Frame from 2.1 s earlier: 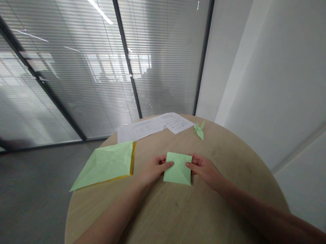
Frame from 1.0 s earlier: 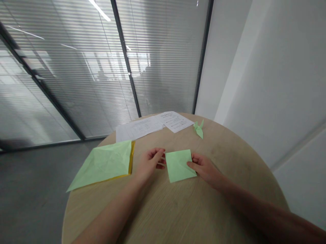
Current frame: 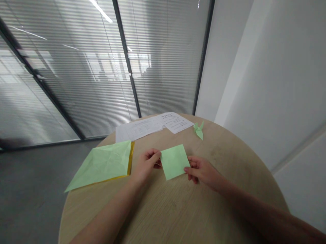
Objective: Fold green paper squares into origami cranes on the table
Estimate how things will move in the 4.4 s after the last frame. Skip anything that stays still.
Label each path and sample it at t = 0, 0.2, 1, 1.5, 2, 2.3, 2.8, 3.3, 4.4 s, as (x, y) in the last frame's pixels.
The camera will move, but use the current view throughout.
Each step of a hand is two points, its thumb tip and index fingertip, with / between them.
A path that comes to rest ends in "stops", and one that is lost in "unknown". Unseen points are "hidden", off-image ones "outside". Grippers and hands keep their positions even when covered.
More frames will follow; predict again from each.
folded green paper square: (175, 161) (174, 160) (176, 162) (177, 166) (179, 171) (180, 172) (180, 175) stops
left hand: (163, 153)/(161, 158) (161, 152)/(160, 156) (164, 153)/(164, 163) (169, 157)/(169, 152) (172, 161)/(172, 158) (173, 163)/(174, 159) (174, 164)/(176, 160) (175, 164)/(176, 162) (177, 166)/(176, 159)
right hand: (183, 169)/(182, 166) (184, 165)/(187, 171) (185, 165)/(190, 170) (184, 167)/(183, 164) (185, 167)/(182, 153) (185, 168)/(182, 154) (185, 171)/(183, 152) (187, 171)/(183, 165) (186, 167)/(184, 151)

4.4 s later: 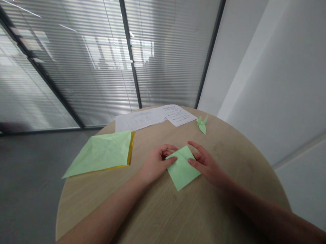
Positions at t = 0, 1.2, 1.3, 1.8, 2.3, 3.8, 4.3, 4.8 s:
folded green paper square: (183, 167) (178, 159) (179, 159) (176, 157) stops
left hand: (178, 158)/(177, 151) (174, 154)/(174, 160) (174, 154)/(175, 159) (174, 152)/(175, 154) (174, 152)/(175, 154) (172, 150)/(173, 151) (172, 150)/(173, 151) (174, 152)/(176, 153)
right hand: (187, 160)/(185, 143) (186, 160)/(186, 168) (185, 160)/(187, 168) (185, 163)/(187, 169) (184, 166)/(186, 171) (190, 168)/(181, 155) (186, 166)/(187, 170) (188, 160)/(185, 161)

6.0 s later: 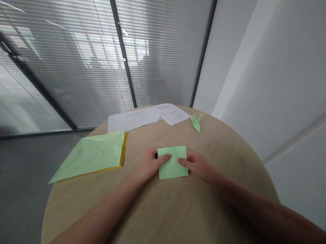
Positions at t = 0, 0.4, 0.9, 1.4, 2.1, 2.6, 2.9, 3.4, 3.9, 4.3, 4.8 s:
folded green paper square: (173, 162) (177, 170) (177, 175) (178, 173) (167, 168) (169, 165) (176, 156) (174, 162) (181, 156) (181, 159) (180, 160)
left hand: (172, 155)/(171, 156) (172, 165)/(168, 169) (172, 165)/(168, 172) (172, 164)/(169, 169) (168, 161)/(165, 166) (168, 157)/(168, 160) (172, 157)/(170, 154) (170, 155)/(169, 147) (166, 159)/(173, 158) (170, 163)/(175, 165) (171, 154)/(169, 150)
right hand: (177, 161)/(176, 166) (178, 164)/(177, 165) (178, 166)/(180, 170) (178, 165)/(180, 168) (182, 164)/(187, 168) (180, 158)/(176, 154) (183, 154)/(184, 156) (178, 162)/(174, 156) (183, 157)/(179, 150) (182, 161)/(177, 156) (181, 163)/(176, 155)

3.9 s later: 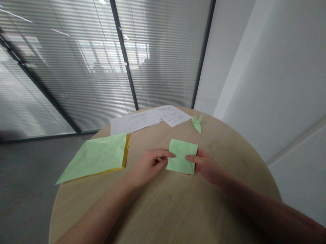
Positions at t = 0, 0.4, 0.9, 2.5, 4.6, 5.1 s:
left hand: (167, 160)/(174, 159) (172, 164)/(176, 166) (172, 154)/(170, 150) (180, 161)/(179, 170) (180, 168)/(176, 175) (178, 167)/(178, 159)
right hand: (184, 157)/(180, 151) (183, 161)/(178, 157) (182, 164)/(177, 156) (184, 155)/(182, 158) unknown

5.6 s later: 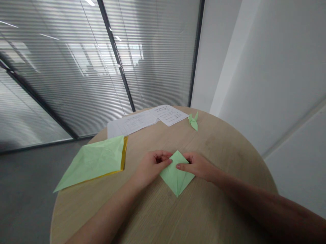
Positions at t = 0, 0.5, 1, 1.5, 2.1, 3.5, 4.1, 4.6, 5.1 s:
folded green paper square: (177, 173) (176, 164) (176, 168) (177, 170) (174, 164) (177, 172) (177, 173) (175, 172) (172, 165)
left hand: (173, 161)/(175, 157) (170, 155)/(169, 145) (174, 159)/(174, 156) (170, 157)/(174, 154) (172, 157)/(172, 162) (172, 159)/(169, 168) (168, 159)/(166, 167) (165, 160)/(164, 166) (164, 156)/(168, 153)
right hand: (176, 167)/(175, 167) (179, 158)/(176, 146) (177, 158)/(174, 154) (183, 160)/(177, 161) (183, 158)/(175, 151) (179, 159)/(184, 167) (182, 161)/(183, 167) (184, 161)/(185, 167) (180, 155)/(179, 161)

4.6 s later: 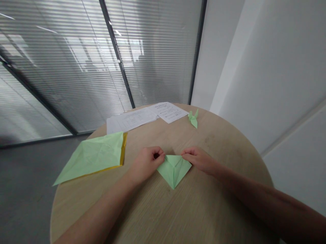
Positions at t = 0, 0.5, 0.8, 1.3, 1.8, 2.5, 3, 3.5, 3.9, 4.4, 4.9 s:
folded green paper square: (174, 169) (170, 161) (172, 161) (172, 162) (173, 160) (174, 160) (174, 157) (173, 157) (172, 157) (174, 153) (174, 154)
left hand: (164, 156)/(163, 162) (163, 152)/(166, 149) (164, 150)/(165, 152) (164, 149)/(164, 150) (162, 150)/(166, 150) (169, 158)/(170, 153) (166, 159)/(172, 151) (168, 158)/(172, 150) (167, 160)/(170, 148) (158, 162)/(171, 145) (158, 158)/(169, 145)
right hand: (182, 157)/(183, 163) (179, 152)/(178, 157) (179, 151)/(175, 154) (178, 151)/(174, 154) (181, 151)/(180, 148) (183, 151)/(175, 151) (179, 154)/(177, 148) (177, 161)/(178, 152) (182, 160)/(176, 149) (185, 150)/(181, 145) (183, 157)/(179, 145)

